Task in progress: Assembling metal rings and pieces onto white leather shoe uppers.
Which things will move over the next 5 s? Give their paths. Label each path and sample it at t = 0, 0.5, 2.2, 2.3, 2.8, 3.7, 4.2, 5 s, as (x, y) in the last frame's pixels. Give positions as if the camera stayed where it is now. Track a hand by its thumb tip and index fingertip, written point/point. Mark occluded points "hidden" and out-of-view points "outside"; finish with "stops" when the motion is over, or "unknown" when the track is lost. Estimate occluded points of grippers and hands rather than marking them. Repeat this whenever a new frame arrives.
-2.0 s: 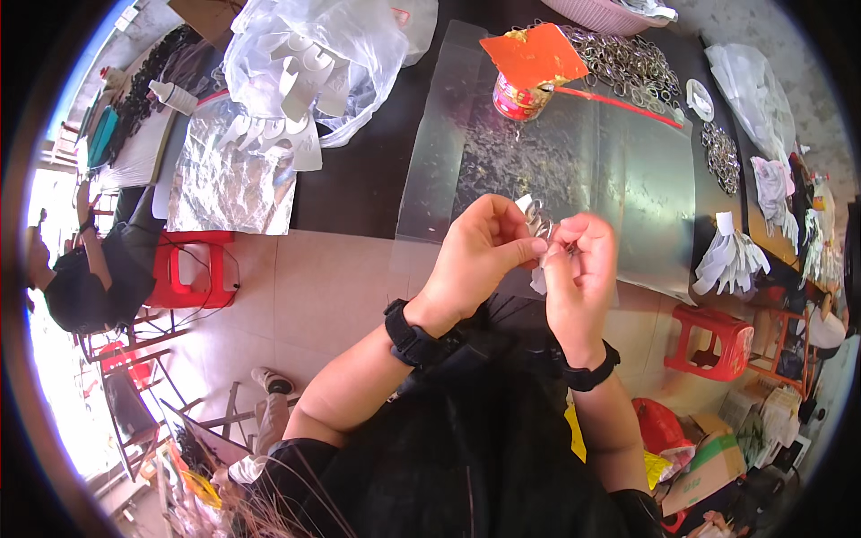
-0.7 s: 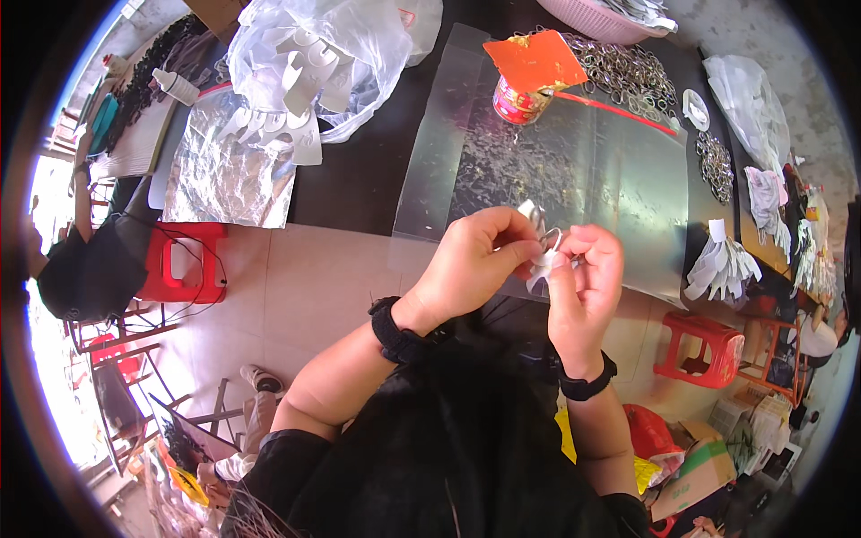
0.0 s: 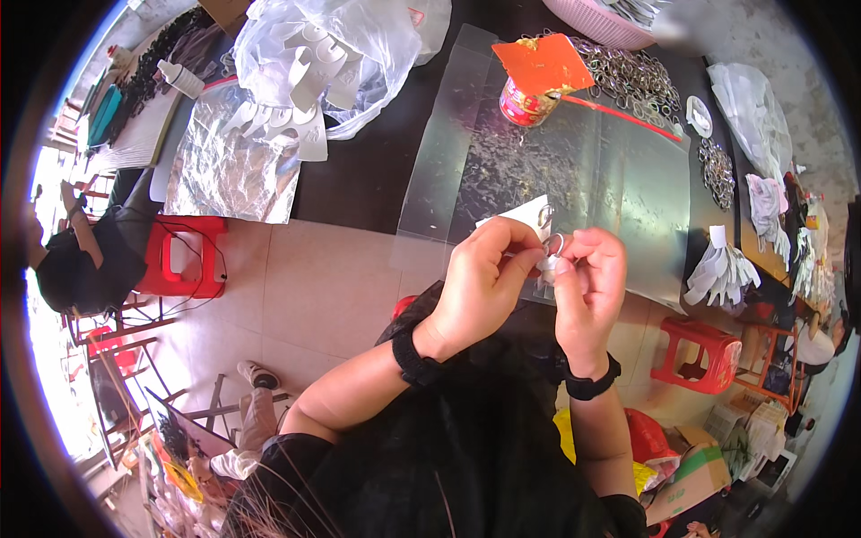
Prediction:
white leather shoe upper with metal rings: (541, 247) (543, 252) (551, 252) (550, 252) (550, 256) (540, 265) (546, 278) (537, 224)
left hand: (532, 252)/(531, 246) (536, 257)/(533, 252) (529, 265)/(528, 255) (531, 264)/(530, 255) (536, 273)/(533, 263) (529, 271)/(524, 264) (534, 279)/(553, 198) (522, 202)/(529, 165)
right hand: (557, 264)/(577, 233) (556, 269)/(570, 238) (566, 290)/(577, 287) (566, 291)/(577, 289) (569, 294)/(579, 286) (564, 305)/(579, 309) (578, 303)/(590, 299) (552, 212)/(552, 195)

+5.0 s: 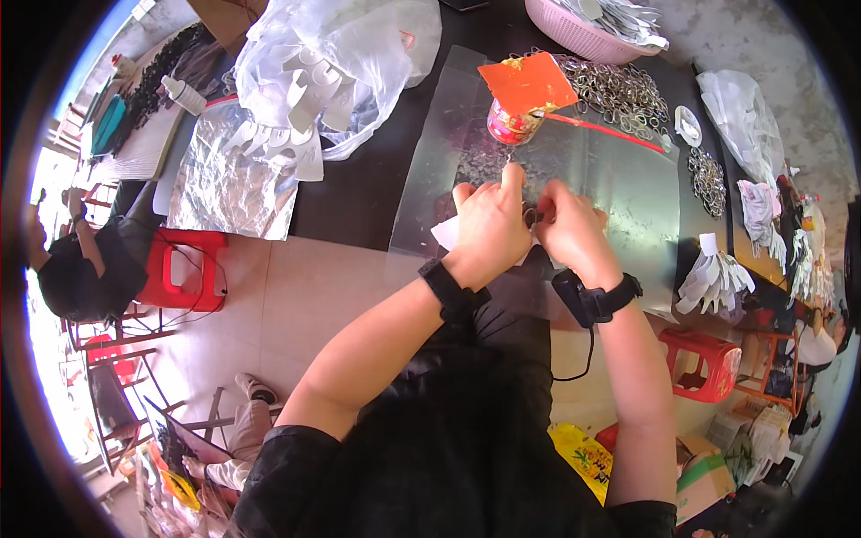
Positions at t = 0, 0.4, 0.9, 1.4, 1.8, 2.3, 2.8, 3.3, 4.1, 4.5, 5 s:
left hand: (512, 218)/(518, 182) (513, 222)/(521, 188) (509, 224)/(521, 191) (511, 222)/(522, 190) (512, 222)/(520, 191) (503, 224)/(504, 178) (499, 221)/(502, 181) (495, 203)/(500, 175) (514, 230)/(527, 214) (515, 230)/(522, 225) (515, 231)/(519, 227)
right hand: (542, 227)/(542, 211) (537, 228)/(537, 207) (540, 228)/(539, 208) (544, 229)/(540, 203) (544, 229)/(540, 202) (547, 234)/(535, 212) (544, 239)/(523, 223) (541, 243)/(523, 225) (534, 241)/(532, 222) (532, 237)/(534, 234) (536, 238)/(532, 234)

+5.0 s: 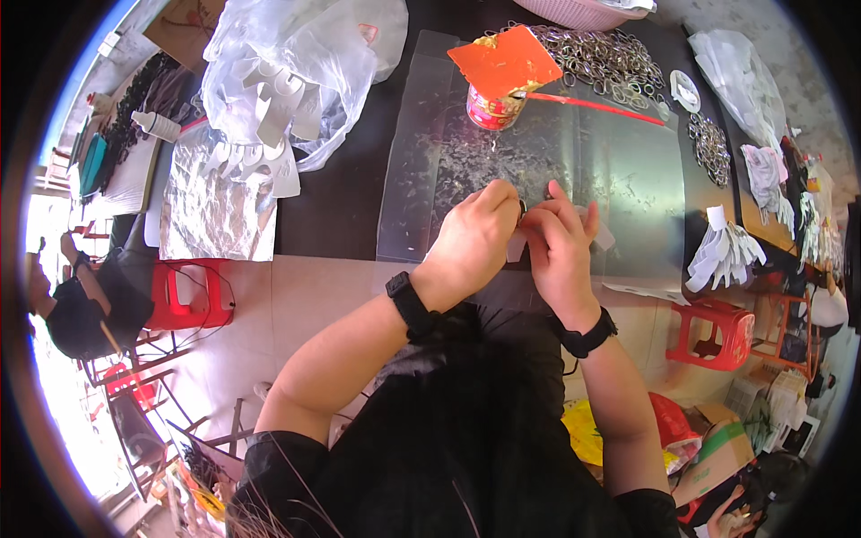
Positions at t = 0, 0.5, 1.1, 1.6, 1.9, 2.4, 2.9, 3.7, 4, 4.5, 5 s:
left hand: (507, 222)/(511, 218) (505, 235)/(508, 227) (498, 246)/(503, 238) (491, 261)/(499, 236) (492, 284)/(501, 241) (490, 288)/(500, 240) (507, 291)/(507, 234) (507, 297)/(517, 238) (511, 297)/(520, 239) unknown
right hand: (531, 227)/(526, 224) (532, 227)/(524, 225) (537, 235)/(525, 230) (542, 247)/(525, 236) (545, 250)/(526, 238) (547, 255)/(530, 241) (547, 257)/(529, 240) (548, 264)/(532, 240) (568, 244)/(559, 212) (540, 253)/(525, 224) (553, 245)/(531, 212)

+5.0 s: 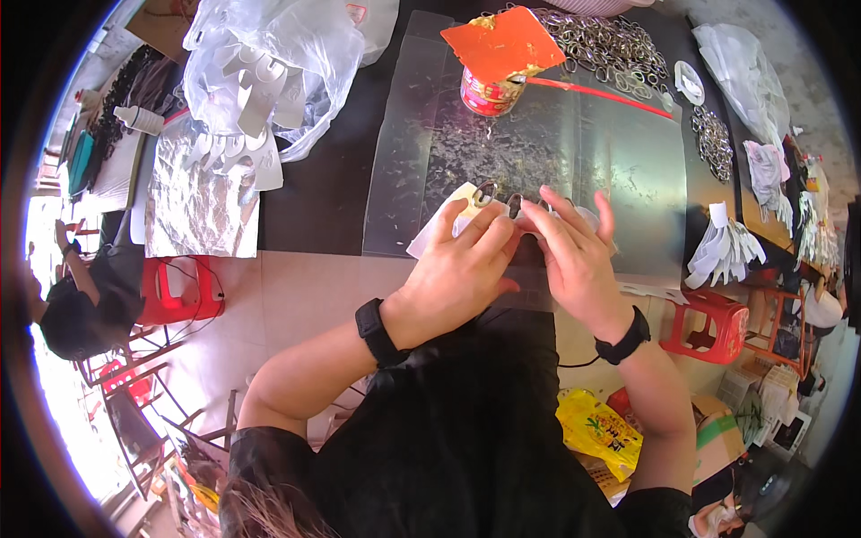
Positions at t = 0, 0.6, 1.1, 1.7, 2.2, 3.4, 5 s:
white leather shoe upper with metal rings: (519, 223) (524, 220) (511, 216) (483, 214) (512, 198) (499, 223) (490, 228)
left hand: (505, 291)/(518, 235) (504, 288)/(515, 236) (499, 286)/(519, 240) (503, 287)/(525, 252) (510, 257)/(474, 218) (495, 218)/(504, 218) (517, 249)/(496, 207)
right hand: (552, 238)/(530, 204) (556, 240)/(542, 206) (518, 201)/(506, 172) (518, 216)/(494, 183) (530, 197)/(521, 146) (526, 224)/(521, 160) (538, 258)/(541, 201)

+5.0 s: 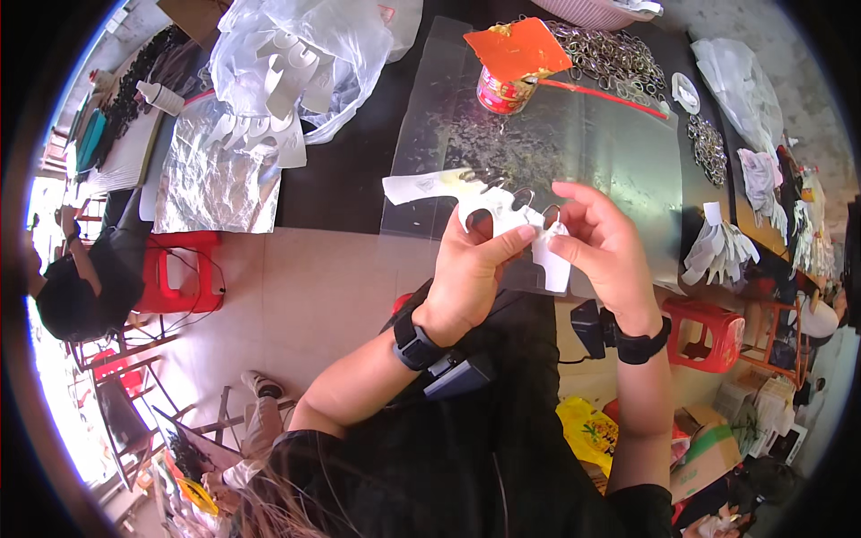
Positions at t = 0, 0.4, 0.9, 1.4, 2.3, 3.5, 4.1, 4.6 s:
white leather shoe upper with metal rings: (500, 213) (499, 212) (495, 207) (496, 212) (518, 227) (500, 240) stops
left hand: (526, 231)/(506, 195) (525, 228)/(502, 205) (520, 220)/(493, 194) (543, 252)/(506, 194) (493, 218)/(504, 208) (483, 207)/(496, 208) (493, 211)/(498, 206) (493, 242)/(493, 205)
right hand: (545, 241)/(547, 189) (544, 254)/(553, 189) (562, 233)/(565, 176) (574, 213)/(552, 175) (551, 222)/(538, 196) (508, 203)/(508, 202) (507, 202)/(509, 202) (509, 208)/(518, 204)

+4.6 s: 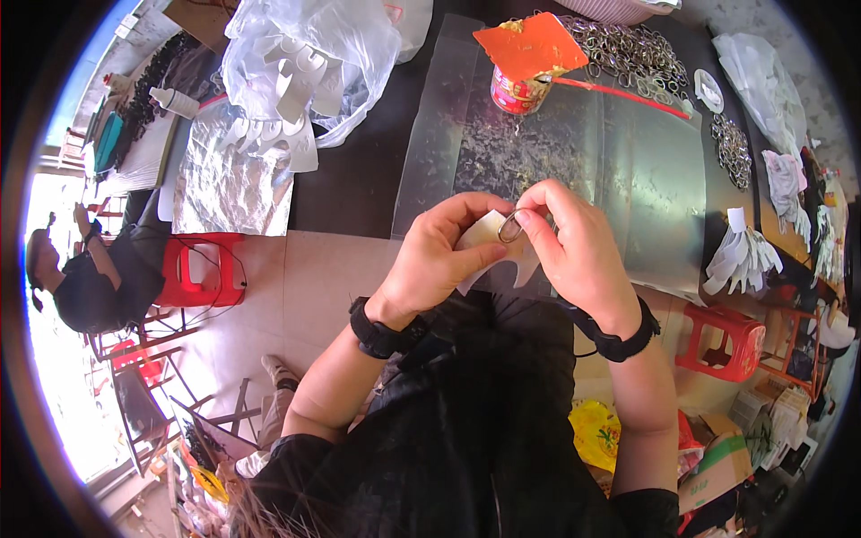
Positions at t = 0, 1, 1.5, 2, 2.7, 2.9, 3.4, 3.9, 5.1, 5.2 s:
white leather shoe upper with metal rings: (511, 250) (505, 244) (504, 247) (512, 258) (528, 225) (523, 225) (528, 210) (539, 200) (514, 204) (514, 204)
left hand: (506, 249)/(507, 210) (498, 228)/(497, 208) (509, 228)/(491, 185) (510, 212)/(519, 204) (508, 183)/(520, 190) (510, 183)/(521, 192) (521, 207)/(519, 197) (532, 215)/(525, 201) (496, 221)/(493, 210) (497, 223)/(492, 211)
right hand: (523, 213)/(532, 209) (523, 209)/(527, 182) (525, 218)/(512, 173) (537, 211)/(522, 196) (541, 226)/(538, 226) (536, 234)/(532, 231) (540, 222)/(539, 217) (549, 210)/(552, 177) (519, 214)/(534, 173) (520, 215)/(538, 177)

